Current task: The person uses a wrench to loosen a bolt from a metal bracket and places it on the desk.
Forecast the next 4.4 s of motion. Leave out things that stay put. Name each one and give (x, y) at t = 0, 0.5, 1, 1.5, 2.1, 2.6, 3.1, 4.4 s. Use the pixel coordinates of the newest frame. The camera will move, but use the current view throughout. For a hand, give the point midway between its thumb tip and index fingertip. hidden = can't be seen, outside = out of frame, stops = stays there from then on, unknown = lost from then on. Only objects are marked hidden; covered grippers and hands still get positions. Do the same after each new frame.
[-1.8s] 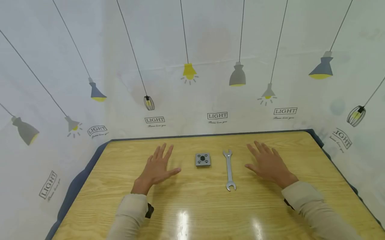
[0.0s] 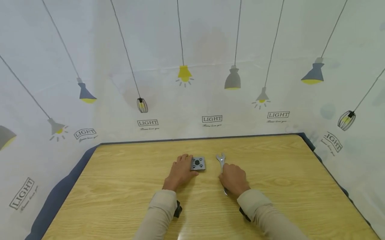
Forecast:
square gray metal bracket: (198, 163) (198, 163) (193, 153) (187, 149) (187, 151) (189, 150) (190, 153) (189, 148)
silver open-end wrench: (224, 174) (226, 173) (224, 162) (223, 154) (215, 158) (213, 160) (215, 159) (212, 161)
black hex bolt: (197, 163) (198, 162) (193, 151) (188, 148) (189, 149) (192, 148) (193, 151) (191, 146)
left hand: (196, 162) (198, 162) (193, 152) (188, 147) (191, 148) (191, 148) (193, 150) (190, 146)
right hand: (224, 173) (225, 171) (222, 163) (216, 150) (210, 155) (205, 155) (207, 155) (203, 156)

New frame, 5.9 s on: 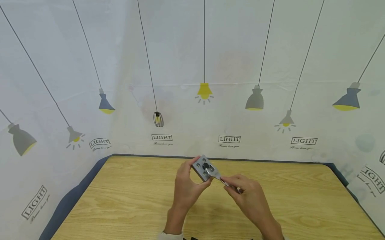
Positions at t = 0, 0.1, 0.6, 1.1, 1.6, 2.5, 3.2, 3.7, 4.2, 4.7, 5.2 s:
square gray metal bracket: (203, 169) (204, 169) (208, 171) (207, 176) (208, 183) (203, 175) (202, 175) (204, 175) (208, 177) (212, 180) (213, 183)
silver open-end wrench: (230, 186) (230, 186) (232, 186) (233, 183) (233, 186) (262, 180) (264, 199) (265, 204) stops
black hex bolt: (206, 166) (206, 166) (210, 169) (210, 172) (208, 179) (203, 172) (204, 172) (205, 173) (210, 175) (214, 178) (218, 182)
left hand: (205, 166) (206, 166) (210, 169) (210, 172) (209, 178) (204, 170) (204, 171) (205, 171) (209, 174) (213, 177) (216, 181)
right hand: (222, 180) (221, 180) (222, 180) (223, 179) (222, 182) (255, 169) (262, 181) (260, 177) (236, 168) (220, 174) (217, 178)

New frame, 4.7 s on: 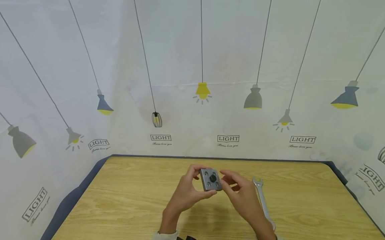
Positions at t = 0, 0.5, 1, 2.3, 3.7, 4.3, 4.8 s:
square gray metal bracket: (211, 180) (212, 183) (214, 185) (211, 186) (213, 187) stops
black hex bolt: (213, 178) (216, 182) (218, 184) (216, 184) (217, 185) stops
left hand: (212, 177) (215, 180) (217, 179) (216, 182) (218, 183) stops
right hand: (219, 174) (215, 178) (217, 181) (214, 180) (215, 182) (218, 182) (218, 183)

